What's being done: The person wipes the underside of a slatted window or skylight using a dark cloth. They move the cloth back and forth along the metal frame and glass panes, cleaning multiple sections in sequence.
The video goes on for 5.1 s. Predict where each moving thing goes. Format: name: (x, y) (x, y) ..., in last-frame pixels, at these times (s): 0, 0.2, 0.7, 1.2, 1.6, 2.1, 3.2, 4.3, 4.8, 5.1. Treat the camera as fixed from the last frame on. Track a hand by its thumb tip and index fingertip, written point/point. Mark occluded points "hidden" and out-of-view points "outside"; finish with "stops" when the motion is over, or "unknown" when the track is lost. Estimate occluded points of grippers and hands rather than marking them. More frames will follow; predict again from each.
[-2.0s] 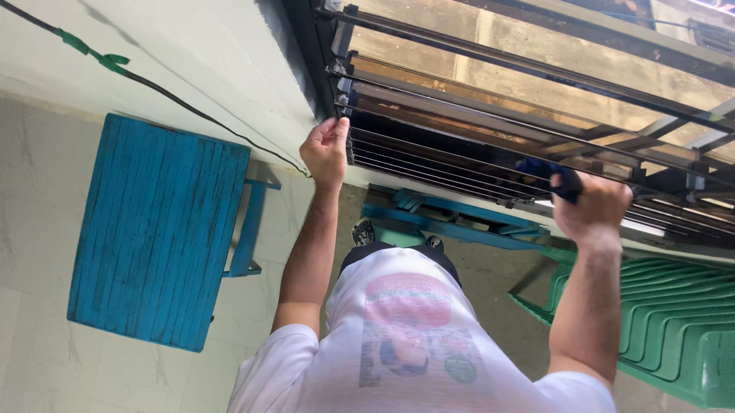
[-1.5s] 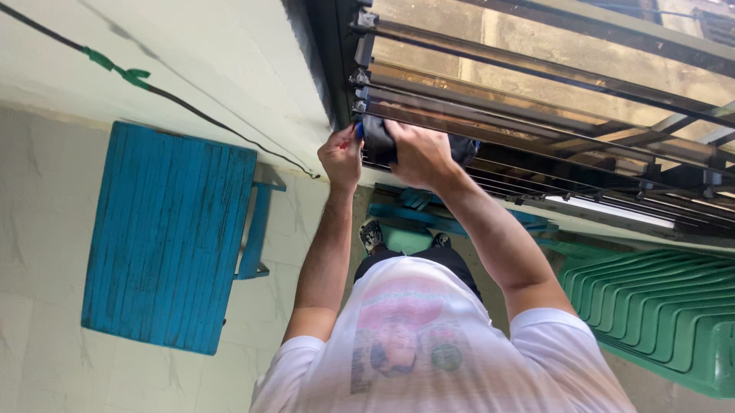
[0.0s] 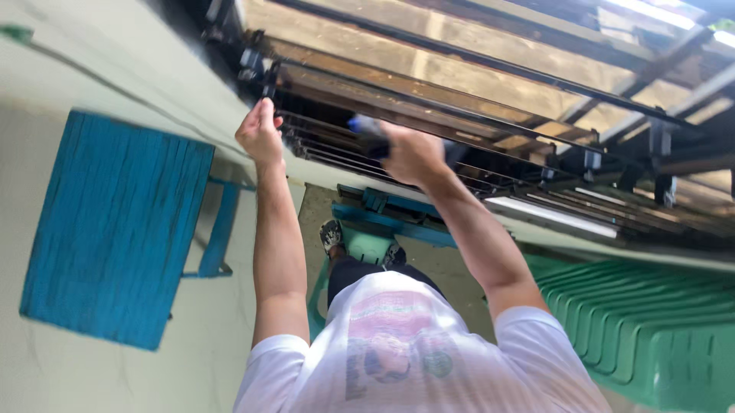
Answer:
dark cloth with blue trim: (388, 140) (358, 140) (437, 167) (353, 137) (388, 141) (340, 122) (587, 191) (344, 115) (436, 155) (284, 106)
left hand: (266, 101)/(267, 98) (248, 94)/(249, 91) (281, 108)/(284, 105) (310, 110)/(312, 109) (315, 113)/(317, 112) (317, 118)/(319, 113) (322, 116)/(322, 114) (319, 111)/(319, 109) (260, 99)/(267, 100) unknown
right hand: (393, 155)/(386, 118) (381, 163)/(349, 117) (454, 189)/(442, 144) (374, 156)/(342, 114) (399, 162)/(380, 118) (339, 140)/(328, 114) (545, 180)/(553, 167) (339, 126)/(329, 104) (426, 168)/(416, 122) (305, 127)/(268, 83)

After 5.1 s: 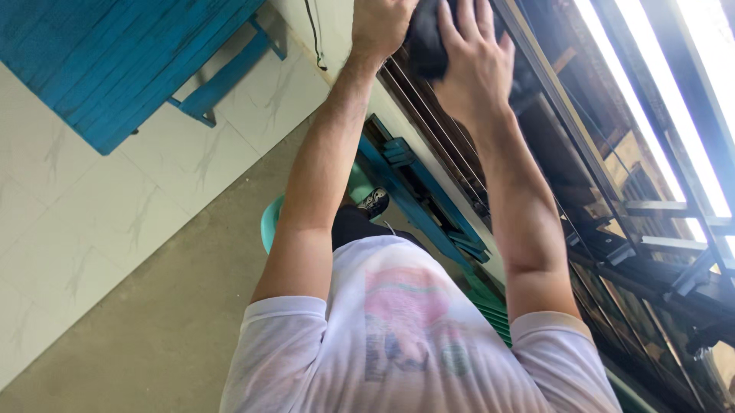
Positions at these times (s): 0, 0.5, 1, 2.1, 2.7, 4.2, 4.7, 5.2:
dark cloth with blue trim: (442, 46) (541, 186) (492, 115) (515, 140) (517, 124) (509, 126) (486, 103) (602, 273)
right hand: (443, 83)/(449, 7) (509, 190)/(551, 149) (483, 145)/(502, 94) (495, 137)/(522, 99) (499, 117)/(514, 113) (475, 141)/(500, 73) (476, 137)/(485, 62) (595, 223)/(587, 242)

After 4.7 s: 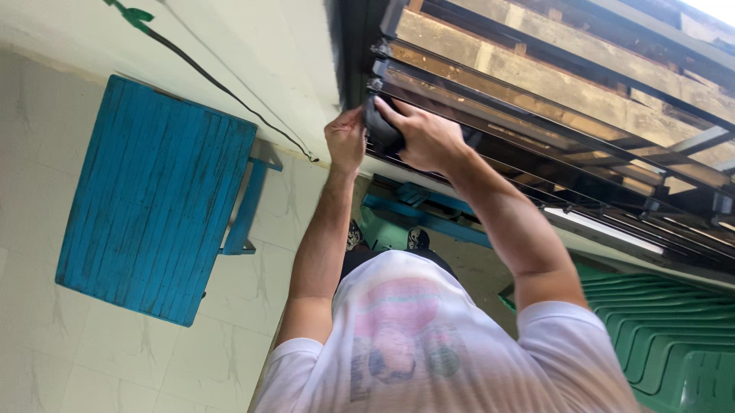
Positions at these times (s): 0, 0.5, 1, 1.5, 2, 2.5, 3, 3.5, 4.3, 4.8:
dark cloth with blue trim: (397, 128) (597, 211) (542, 178) (500, 177) (580, 212) (417, 140) (548, 200) (635, 275) (671, 232) (448, 127)
left hand: (366, 110)/(368, 103) (365, 114)/(366, 110) (372, 112)/(373, 108) (375, 130)/(376, 124) (378, 123)/(374, 125) (373, 120)/(371, 119) (373, 126)/(371, 125) (373, 139)/(370, 128) (383, 100)/(381, 90) (381, 106)/(380, 89)
right hand: (406, 155)/(379, 102) (561, 172)/(568, 192) (510, 168)/(504, 155) (476, 170)/(501, 151) (559, 188)/(556, 186) (406, 150)/(403, 115) (516, 177)/(524, 183) (592, 280)/(637, 270) (653, 174)/(658, 182) (405, 87)/(418, 69)

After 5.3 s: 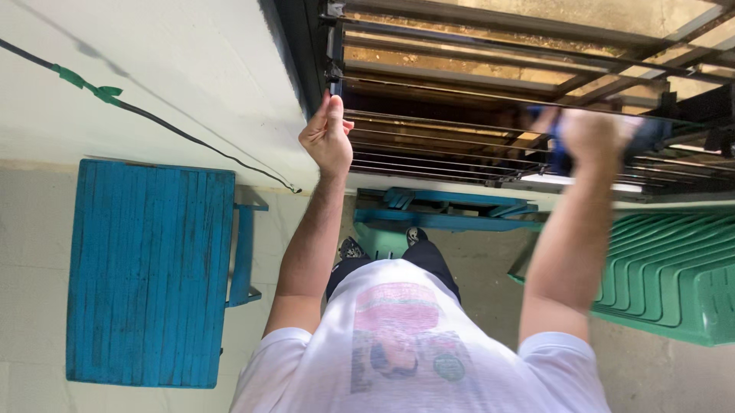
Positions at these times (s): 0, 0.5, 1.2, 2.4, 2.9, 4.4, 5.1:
dark cloth with blue trim: (603, 138) (388, 112) (403, 105) (352, 97) (391, 106) (617, 166) (613, 168)
left hand: (335, 103)/(334, 93) (328, 103)/(335, 99) (314, 96)/(327, 95) (289, 89)/(294, 80) (327, 98)/(331, 93) (319, 114)/(321, 106) (329, 114)/(332, 106)
right hand: (560, 109)/(568, 126) (353, 120)/(352, 96) (384, 124)/(369, 82) (309, 91)/(312, 91) (341, 91)/(345, 95) (579, 129)/(592, 138) (587, 128)/(578, 130)

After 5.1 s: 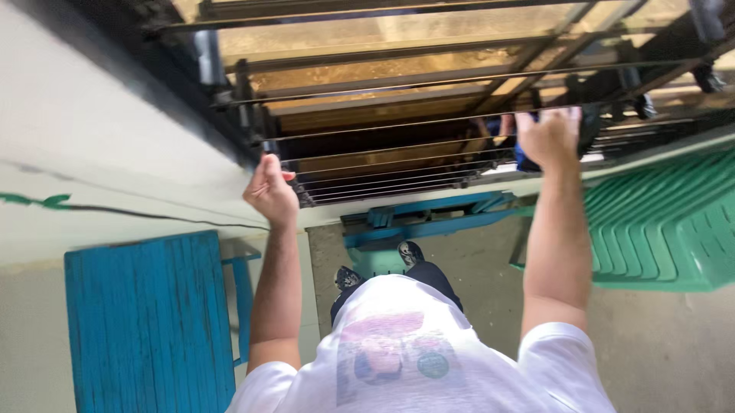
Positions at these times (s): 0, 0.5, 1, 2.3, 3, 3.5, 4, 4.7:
dark cloth with blue trim: (551, 140) (329, 138) (314, 148) (341, 145) (541, 143) (312, 143) (547, 126) (365, 112)
left hand: (270, 161)/(273, 152) (277, 149)/(281, 144) (264, 169)/(253, 152) (326, 171)/(315, 142) (512, 163)/(518, 134) (312, 160)/(287, 134) (545, 146)/(557, 124) (342, 147)/(340, 110)
right hand: (515, 109)/(509, 112) (274, 141)/(278, 136) (295, 189)/(292, 126) (352, 166)/(329, 134) (521, 163)/(526, 125) (307, 156)/(289, 125) (523, 146)/(552, 123) (364, 142)/(347, 103)

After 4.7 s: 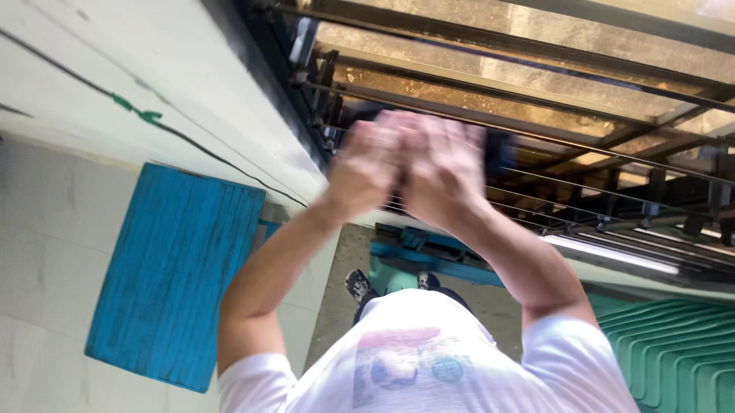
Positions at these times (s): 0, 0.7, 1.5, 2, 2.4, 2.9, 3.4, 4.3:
dark cloth with blue trim: (425, 140) (615, 205) (542, 185) (476, 160) (427, 141) (595, 189) (359, 122) (437, 167)
left hand: (392, 164)/(402, 130) (614, 205)/(627, 172) (512, 190)/(507, 184) (454, 172)/(449, 140) (405, 137)/(401, 106) (559, 191)/(569, 159) (334, 138)/(312, 104) (405, 181)/(400, 149)
right hand: (415, 167)/(412, 126) (602, 210)/(624, 190) (534, 197)/(540, 187) (446, 170)/(469, 157) (403, 160)/(404, 109) (563, 198)/(578, 166) (344, 144)/(330, 80) (402, 178)/(409, 151)

